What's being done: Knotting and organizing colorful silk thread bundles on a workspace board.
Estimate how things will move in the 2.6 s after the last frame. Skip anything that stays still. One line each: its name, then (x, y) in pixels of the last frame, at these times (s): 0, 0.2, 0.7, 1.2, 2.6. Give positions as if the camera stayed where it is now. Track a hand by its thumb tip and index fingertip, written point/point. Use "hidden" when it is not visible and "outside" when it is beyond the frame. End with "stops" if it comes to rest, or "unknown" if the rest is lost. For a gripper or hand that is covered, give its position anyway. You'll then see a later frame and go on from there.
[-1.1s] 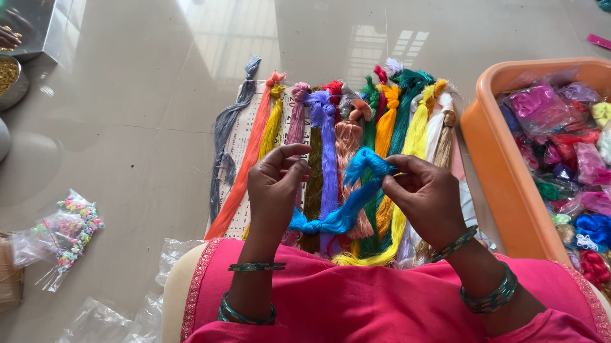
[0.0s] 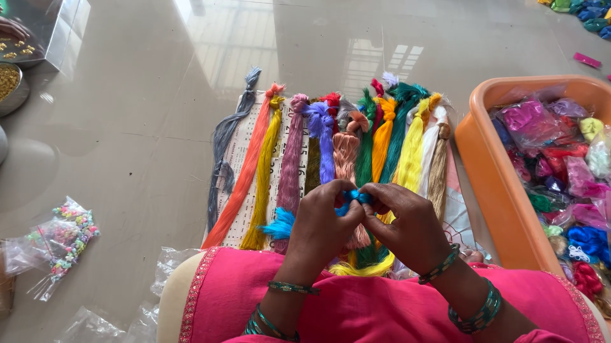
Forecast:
bright blue silk thread bundle: (346, 207) (349, 228) (338, 236) stops
left hand: (358, 201)/(352, 190) (356, 200)/(354, 195) (352, 196)/(348, 198) (356, 201)/(351, 198) (350, 198)/(344, 202)

